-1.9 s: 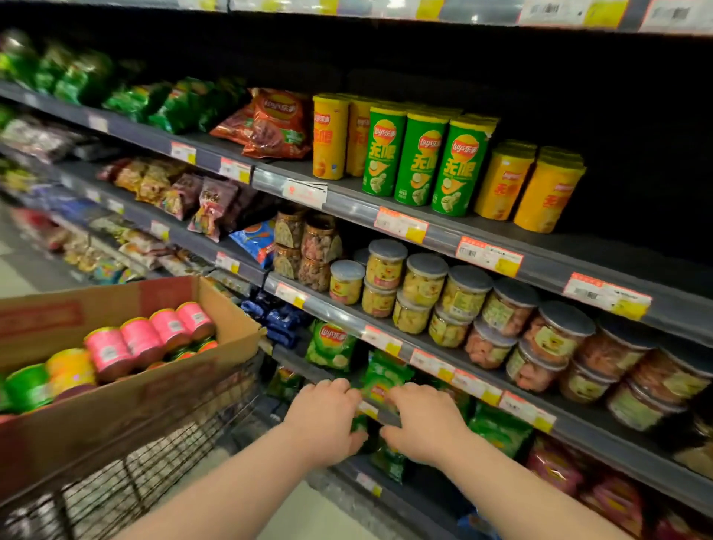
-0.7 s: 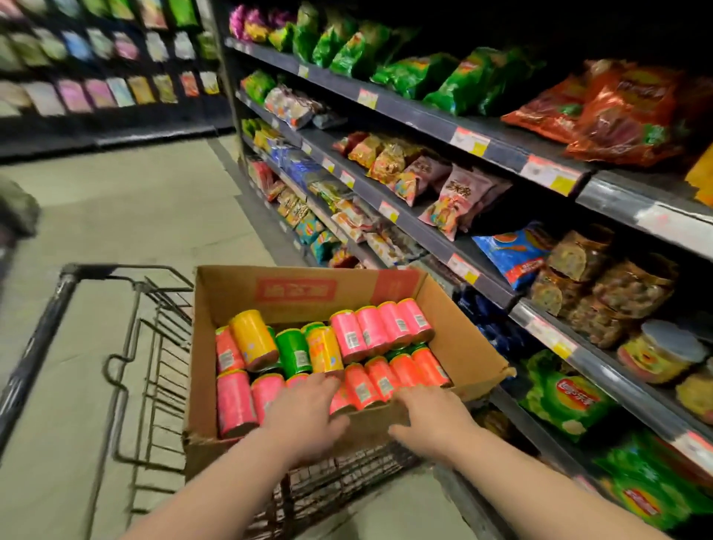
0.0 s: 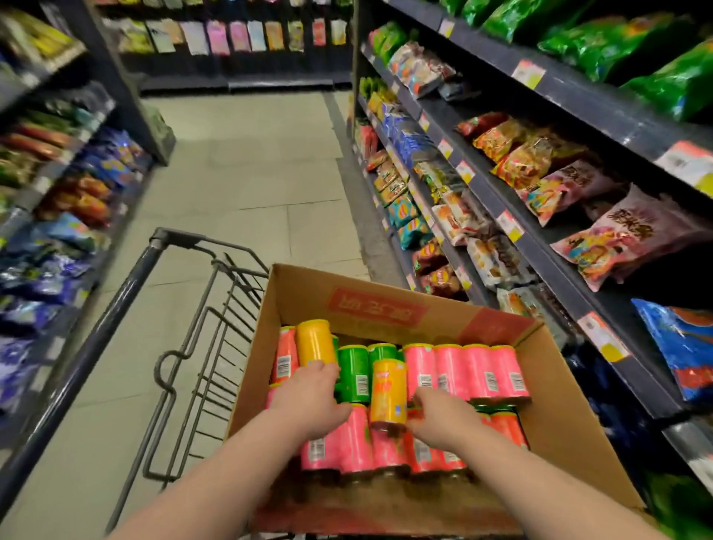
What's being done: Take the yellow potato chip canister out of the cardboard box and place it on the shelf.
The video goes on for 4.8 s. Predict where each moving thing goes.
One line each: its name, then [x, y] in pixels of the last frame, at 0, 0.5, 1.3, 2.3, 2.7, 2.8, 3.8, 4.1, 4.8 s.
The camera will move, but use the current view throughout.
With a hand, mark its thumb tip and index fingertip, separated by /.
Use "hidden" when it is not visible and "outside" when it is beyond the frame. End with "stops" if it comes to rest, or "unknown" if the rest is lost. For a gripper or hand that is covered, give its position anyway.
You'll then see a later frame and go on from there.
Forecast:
short yellow chip canister: [316, 347] [318, 353] [327, 360] [425, 420] [516, 502] [550, 528] hidden hidden hidden
short yellow chip canister: [389, 393] [378, 387] [381, 387] [483, 455] outside outside hidden hidden hidden
left hand: [353, 400]/[339, 366] [341, 371]/[305, 336] [351, 367]/[320, 352] [455, 466]/[435, 426] outside/[521, 488] outside/[562, 539] unknown
right hand: [405, 419]/[410, 406] [370, 402]/[389, 369] [367, 395]/[388, 373] [462, 467]/[500, 429] outside/[631, 532] outside unknown

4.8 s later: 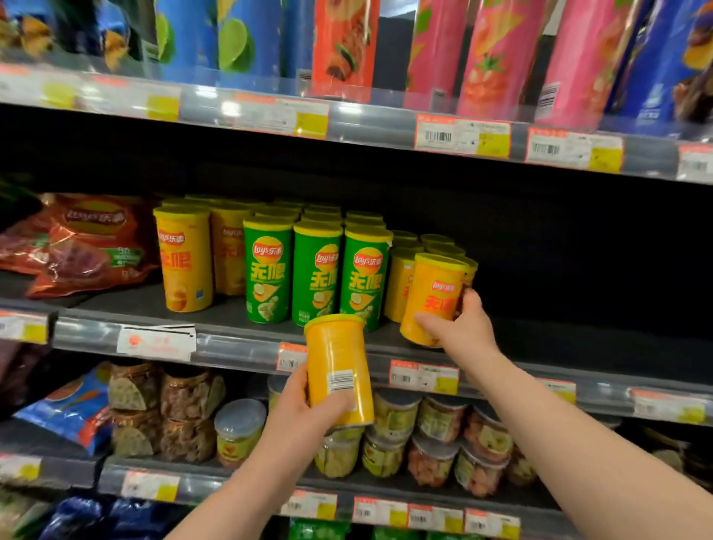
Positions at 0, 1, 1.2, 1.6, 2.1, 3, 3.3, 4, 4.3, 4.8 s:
short yellow chip canister: [339, 372] [377, 350] [418, 345] [480, 306] [464, 314] [460, 309] [460, 308] [469, 306] [469, 306] hidden
short yellow chip canister: [432, 299] [411, 301] stops
left hand: [354, 392]/[340, 362] [395, 376]/[378, 341] [441, 371]/[424, 332] [450, 367]/[423, 336] [418, 384]/[402, 352] [418, 380]/[399, 355] [419, 388]/[397, 353] [414, 449]/[388, 425] [382, 518]/[351, 504] outside
right hand: [413, 312]/[447, 285] [411, 310]/[438, 285] [428, 319]/[421, 314] [466, 307]/[484, 279] [457, 336]/[477, 298] [447, 333]/[471, 305] [451, 332]/[476, 299] [424, 434]/[404, 412] [390, 480]/[367, 454] outside

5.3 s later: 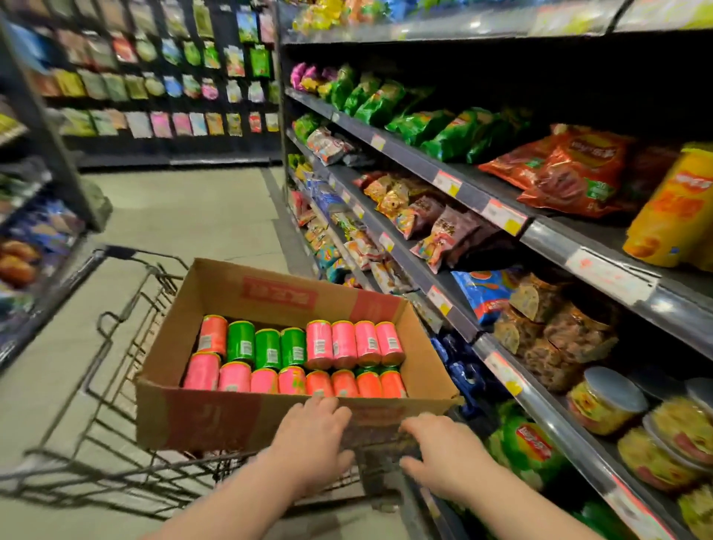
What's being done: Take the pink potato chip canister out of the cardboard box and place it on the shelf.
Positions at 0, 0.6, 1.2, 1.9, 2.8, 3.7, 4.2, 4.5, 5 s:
short pink chip canister: [320, 343] [320, 343] [320, 343] [309, 344] [312, 338] [334, 334] [431, 383] [589, 523] outside
short pink chip canister: [344, 343] [344, 343] [344, 343] [332, 349] [336, 347] [373, 342] [482, 411] outside hidden
left hand: [353, 447]/[346, 413] [303, 389]/[296, 365] [313, 345]/[305, 333] [321, 349]/[303, 346] [332, 334]/[303, 343] [348, 343]/[326, 328] [445, 406]/[424, 377] outside/[579, 505] unknown
right hand: [396, 453]/[396, 422] [348, 390]/[349, 375] [348, 345]/[348, 339] [327, 351]/[339, 340] [331, 342]/[344, 336] [357, 338]/[386, 328] [465, 405]/[508, 395] outside unknown

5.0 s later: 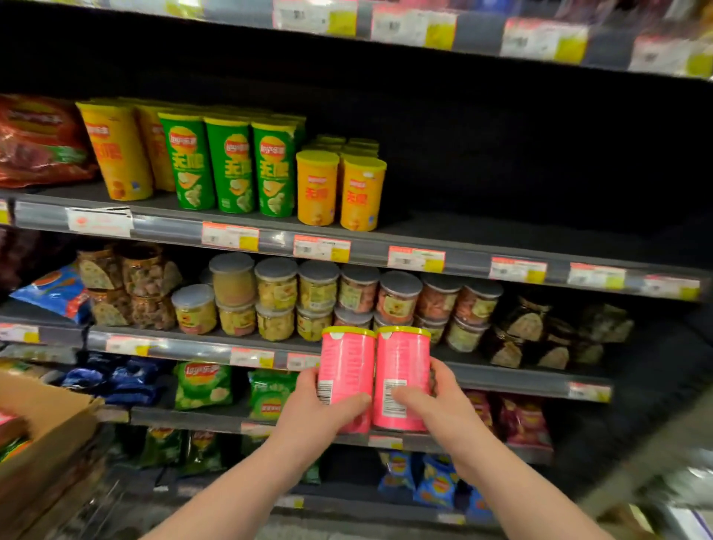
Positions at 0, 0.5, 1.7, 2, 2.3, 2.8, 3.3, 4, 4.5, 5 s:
short pink chip canister: [346, 379] [391, 317] [359, 210] [366, 209] [372, 209] [378, 207] [395, 202] [459, 181] [439, 185] [439, 183]
short pink chip canister: [402, 377] [446, 319] [415, 184] [409, 185] [404, 186] [401, 185] [402, 181] [409, 178] stops
left hand: [369, 391]/[340, 369] [411, 331]/[379, 307] [375, 222]/[351, 212] [382, 222]/[347, 214] [387, 223]/[351, 215] [392, 222]/[355, 215] [407, 219]/[370, 209] [463, 215]/[422, 182] [450, 252]/[424, 245] [462, 244]/[431, 229]
right hand: [391, 384]/[413, 354] [434, 327]/[458, 299] [403, 195]/[420, 173] [397, 197]/[418, 174] [397, 203]/[413, 179] [390, 203]/[406, 183] [402, 201]/[416, 182] [447, 194]/[443, 173] [430, 204]/[442, 179] [427, 206]/[437, 185]

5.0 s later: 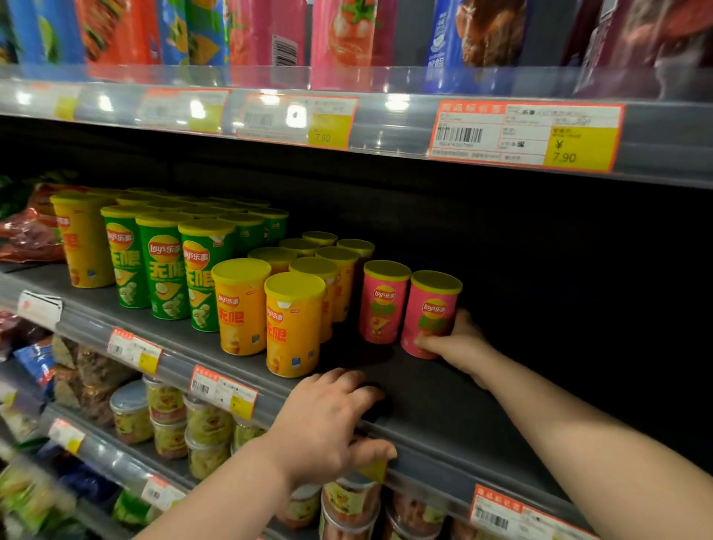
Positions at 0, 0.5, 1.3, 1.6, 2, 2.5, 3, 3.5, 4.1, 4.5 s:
left hand: [409, 449]/[393, 389] [396, 456]/[382, 388] outside outside outside outside outside outside outside outside
right hand: [412, 342]/[442, 311] [427, 367]/[443, 338] outside/[205, 511] outside outside outside outside outside outside outside

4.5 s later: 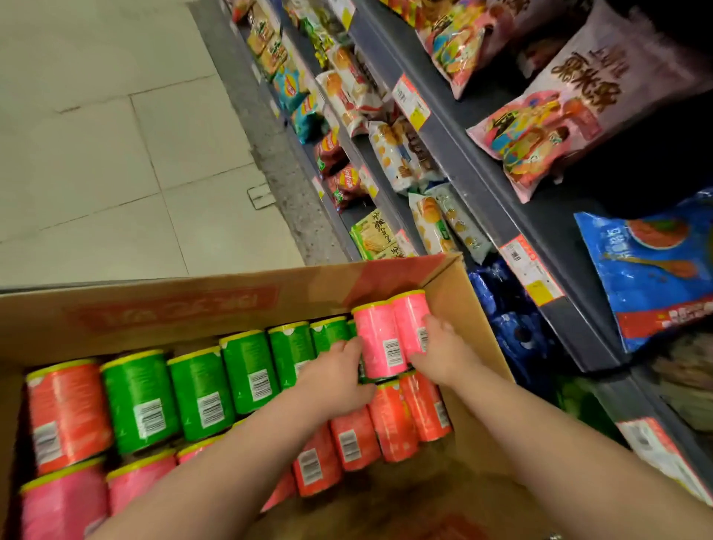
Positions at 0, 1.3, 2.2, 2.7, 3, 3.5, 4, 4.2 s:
short pink chip canister: [380, 340] [374, 398] outside outside outside hidden hidden hidden
short pink chip canister: [414, 324] [424, 384] outside outside hidden hidden hidden hidden
left hand: [376, 384]/[363, 336] [394, 402]/[353, 370] outside unknown
right hand: [407, 354]/[420, 323] [410, 406]/[427, 389] outside unknown

